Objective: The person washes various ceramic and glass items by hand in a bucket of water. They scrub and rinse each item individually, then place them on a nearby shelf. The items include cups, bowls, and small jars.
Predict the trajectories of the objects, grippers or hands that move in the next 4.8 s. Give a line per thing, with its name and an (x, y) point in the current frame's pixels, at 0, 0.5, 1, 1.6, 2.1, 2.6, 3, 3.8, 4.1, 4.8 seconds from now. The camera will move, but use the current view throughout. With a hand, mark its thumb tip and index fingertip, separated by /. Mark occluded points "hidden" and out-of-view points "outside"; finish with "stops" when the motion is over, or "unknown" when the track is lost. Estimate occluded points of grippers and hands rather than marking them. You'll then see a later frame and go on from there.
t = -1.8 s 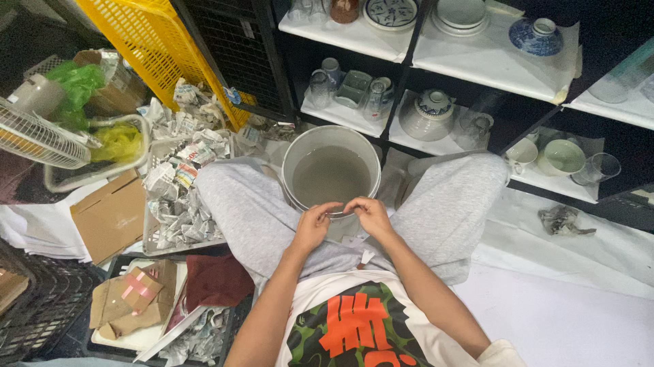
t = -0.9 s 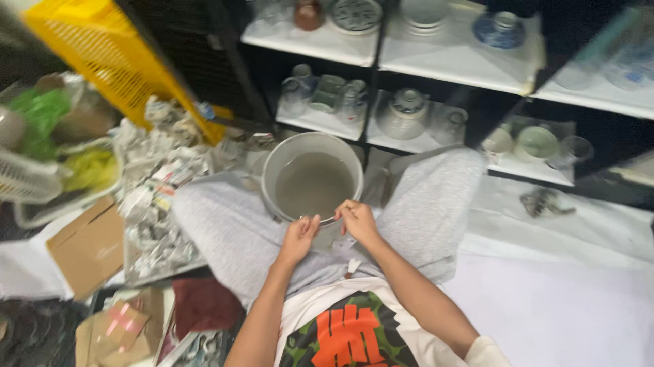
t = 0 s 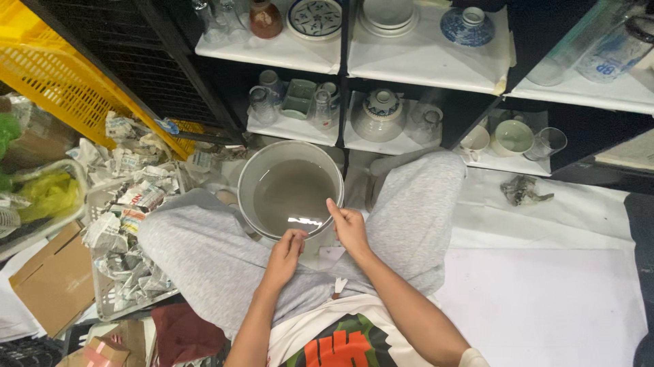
clear drinking glass: (425, 121) (425, 121) (425, 121) (425, 121) (423, 124) (419, 148) (316, 164) (283, 177) (288, 189) (290, 196)
left hand: (299, 236)/(305, 237) (303, 234)/(304, 228) (313, 207)/(315, 196) (327, 191)/(331, 187) (320, 185)/(325, 181) (319, 181)/(323, 180) (283, 173)/(284, 171) (264, 185)/(261, 191) (268, 190)/(265, 196) (267, 190)/(267, 196)
right hand: (330, 202)/(336, 228) (318, 212)/(326, 223) (331, 189)/(336, 177) (406, 140)/(421, 130) (403, 106)/(427, 96) (392, 123)/(413, 121) (306, 150)/(322, 138) (268, 168)/(275, 151) (273, 172)/(278, 155) (277, 189)/(283, 172)

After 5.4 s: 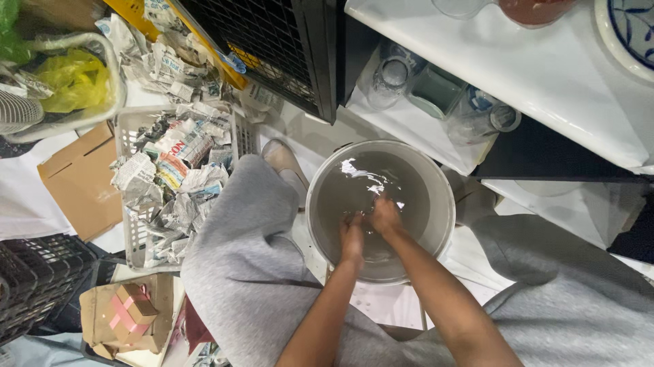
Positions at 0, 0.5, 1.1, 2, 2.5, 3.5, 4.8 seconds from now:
left hand: (359, 216)/(348, 213) (362, 213)/(345, 207) (373, 219)/(356, 209) (366, 212)/(368, 208) (350, 201)/(356, 211) (357, 219)/(360, 220) (376, 226)/(367, 238)
right hand: (363, 212)/(376, 195) (363, 213)/(372, 191) (372, 232)/(377, 198) (381, 199)/(381, 211) (365, 226)/(361, 209) (359, 239)/(357, 228) (370, 214)/(385, 201)

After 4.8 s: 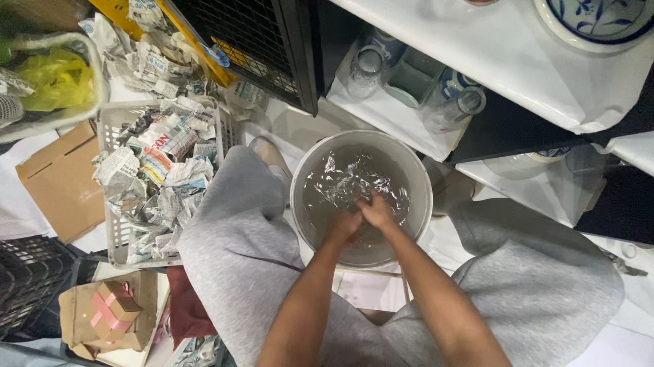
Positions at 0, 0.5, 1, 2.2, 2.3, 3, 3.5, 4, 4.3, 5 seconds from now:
clear drinking glass: (356, 202) (363, 199) (363, 183) (362, 188) (363, 188) (396, 188) (387, 198) (406, 182) (417, 191) (420, 204)
left hand: (362, 213)/(354, 225) (365, 211)/(345, 194) (374, 200)/(356, 181) (366, 217)/(360, 200) (370, 211)/(360, 190) (408, 228)/(397, 190) (381, 224)/(363, 166) (398, 213)/(398, 166) (405, 219)/(404, 165) (408, 223)/(413, 174)
right hand: (356, 201)/(370, 190) (355, 197)/(375, 185) (367, 183)/(370, 170) (353, 197)/(373, 176) (358, 196)/(374, 178) (396, 202)/(405, 163) (402, 217)/(406, 174) (400, 204)/(419, 152) (403, 214)/(426, 162) (402, 220)/(432, 174)

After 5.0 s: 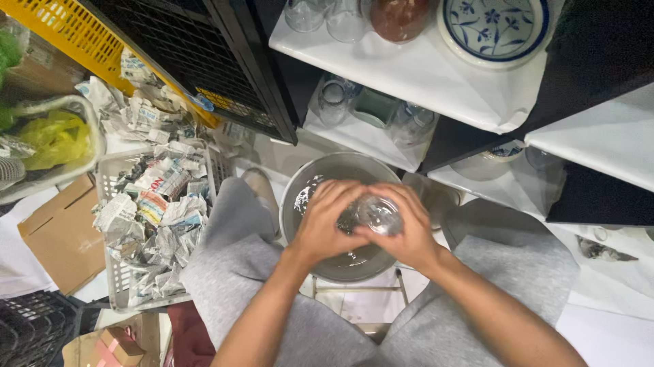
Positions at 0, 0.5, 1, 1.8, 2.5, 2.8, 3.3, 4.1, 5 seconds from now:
clear drinking glass: (372, 214) (375, 217) (368, 199) (582, 11) outside hidden hidden hidden hidden
clear drinking glass: (543, 159) (543, 159) (543, 159) (543, 159) (543, 159) (543, 159) (543, 159) (542, 171) (570, 198)
left hand: (366, 232)/(363, 190) (362, 231)/(361, 192) (346, 224)/(336, 181) (340, 233)/(327, 189) (340, 234)/(329, 192) (342, 235)/(334, 193) (341, 226)/(339, 220) (373, 244)/(380, 218) (371, 238)/(371, 214)
right hand: (359, 230)/(376, 188) (361, 231)/(376, 196) (362, 209)/(376, 186) (502, 35)/(556, 9) outside outside (377, 230)/(382, 230) (553, 148)/(577, 137) (544, 197)/(586, 185)

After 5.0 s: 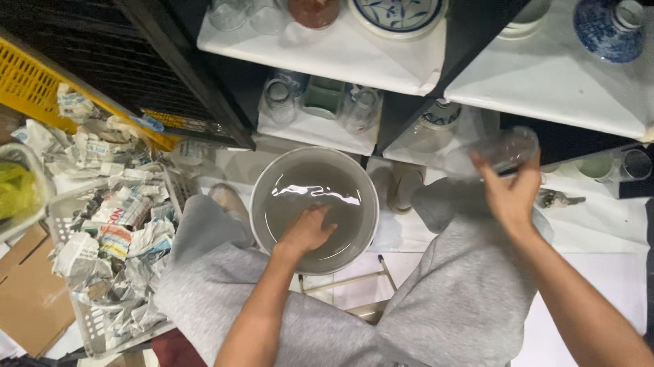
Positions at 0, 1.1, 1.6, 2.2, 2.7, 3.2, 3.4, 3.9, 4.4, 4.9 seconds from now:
clear drinking glass: (496, 155) (302, 208) (298, 208) (299, 201) (296, 208) (304, 207) (303, 209) (299, 210) (293, 212) (288, 210)
left hand: (335, 227)/(332, 205) (296, 206)/(306, 210) (293, 195)/(306, 207) (310, 202)/(297, 208) (310, 207)/(293, 214) (294, 201)/(297, 208) (295, 207)/(277, 222) (287, 207)/(295, 214) (293, 197)/(309, 204) (296, 200)/(287, 196)
right hand: (472, 158)/(504, 140) (294, 219)/(302, 192) (302, 224)/(302, 199) (310, 223)/(314, 203) (308, 229)/(306, 202) (303, 226)/(315, 207) (305, 213)/(335, 196) (296, 211)/(311, 194) (292, 229)/(286, 201) (300, 236)/(314, 198)

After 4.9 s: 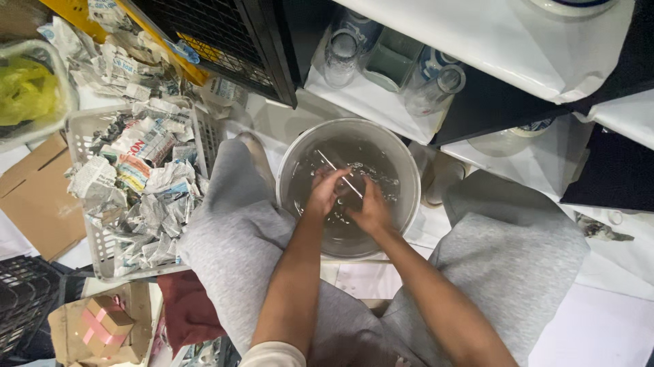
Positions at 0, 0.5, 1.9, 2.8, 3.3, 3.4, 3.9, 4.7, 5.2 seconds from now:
clear drinking glass: (340, 181) (346, 167) (341, 187) (346, 170) (357, 175) (355, 180) (344, 188) (342, 189) (356, 167)
left hand: (347, 171)/(334, 164) (365, 181)/(349, 158) (347, 193)/(335, 192) (361, 174)/(339, 152) (379, 189)/(356, 161) (371, 193)/(351, 165) (343, 178)/(334, 182) (342, 171)/(333, 173) (378, 175)/(352, 152)
right hand: (344, 211)/(367, 173) (349, 197)/(369, 165) (342, 217)/(353, 187) (352, 196)/(368, 182) (361, 198)/(379, 175) (361, 201)/(378, 172) (357, 203)/(374, 180) (367, 198)/(363, 188) (387, 179)/(378, 169)

